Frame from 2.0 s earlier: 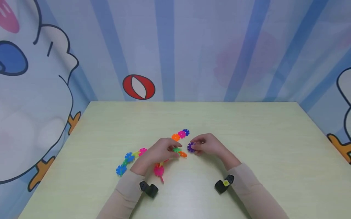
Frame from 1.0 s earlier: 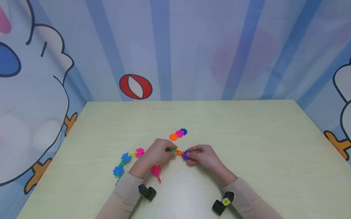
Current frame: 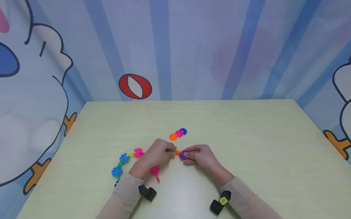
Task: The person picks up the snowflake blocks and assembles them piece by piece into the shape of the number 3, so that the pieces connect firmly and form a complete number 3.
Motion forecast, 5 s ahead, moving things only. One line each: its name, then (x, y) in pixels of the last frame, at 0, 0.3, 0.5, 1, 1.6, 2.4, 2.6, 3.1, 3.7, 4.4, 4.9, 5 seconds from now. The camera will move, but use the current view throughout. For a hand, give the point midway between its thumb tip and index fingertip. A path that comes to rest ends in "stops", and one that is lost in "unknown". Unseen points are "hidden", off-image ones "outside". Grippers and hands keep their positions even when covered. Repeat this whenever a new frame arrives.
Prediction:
purple snowflake block: (184, 155) (184, 156) (184, 155) (183, 155) (184, 155) (184, 155) (184, 155) (184, 152) (182, 149) (181, 149) stops
orange snowflake block: (173, 137) (173, 137) (173, 137) (173, 136) (174, 136) (191, 152) (190, 158) (190, 156) (187, 153) (185, 152) stops
left hand: (176, 149) (175, 148) (173, 147) (170, 147) (169, 147) (182, 148) (183, 150) (183, 150) (182, 147) (180, 147) stops
right hand: (184, 149) (183, 147) (183, 138) (170, 133) (172, 136) (191, 149) (191, 156) (190, 155) (188, 154) (185, 153) stops

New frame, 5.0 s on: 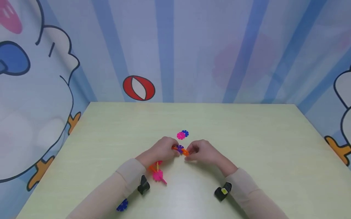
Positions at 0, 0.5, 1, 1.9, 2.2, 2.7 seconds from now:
purple snowflake block: (180, 149) (176, 145) stops
orange snowflake block: (185, 152) (182, 147) stops
pink snowflake block: (181, 136) (181, 136) (181, 135) (191, 145) (189, 146) (188, 148)
right hand: (185, 152) (181, 132) (179, 133) (189, 140) (188, 141) (187, 142)

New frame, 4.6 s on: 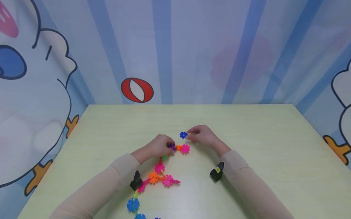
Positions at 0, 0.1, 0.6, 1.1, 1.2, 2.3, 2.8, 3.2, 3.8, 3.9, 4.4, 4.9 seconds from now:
dark blue snowflake block: (183, 135) (183, 135) (183, 135) (184, 134) (184, 134) (190, 149) (188, 150) (188, 150) (188, 151) (187, 150) (187, 151) (188, 154)
left hand: (176, 146) (176, 146) (175, 146) (176, 146) (176, 145) (179, 144) (180, 146) (180, 147) (180, 147) (180, 147) (180, 146) (168, 132)
right hand: (186, 133) (185, 131) (181, 132) (181, 133) (182, 133) (189, 148) (187, 149) (187, 150) (186, 151) (186, 151) (186, 151) (181, 142)

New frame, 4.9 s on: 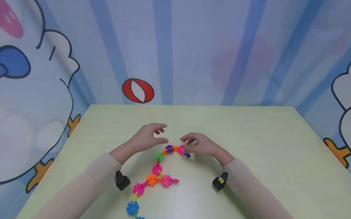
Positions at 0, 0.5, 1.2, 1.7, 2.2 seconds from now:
multicolored snowflake block chain: (155, 176) (155, 176) (155, 176) (162, 163) (174, 148)
purple snowflake block: (169, 149) (169, 149) (169, 149) (183, 144) (201, 144)
orange snowflake block: (176, 148) (176, 148) (175, 148) (189, 145) (205, 147)
pink snowflake block: (182, 150) (182, 150) (182, 152) (194, 150) (209, 154)
dark blue snowflake block: (188, 155) (188, 155) (187, 154) (198, 154) (209, 160)
left hand: (168, 132) (146, 165) (140, 198) (142, 178) (151, 148)
right hand: (181, 142) (174, 142) (174, 145) (187, 142) (199, 142)

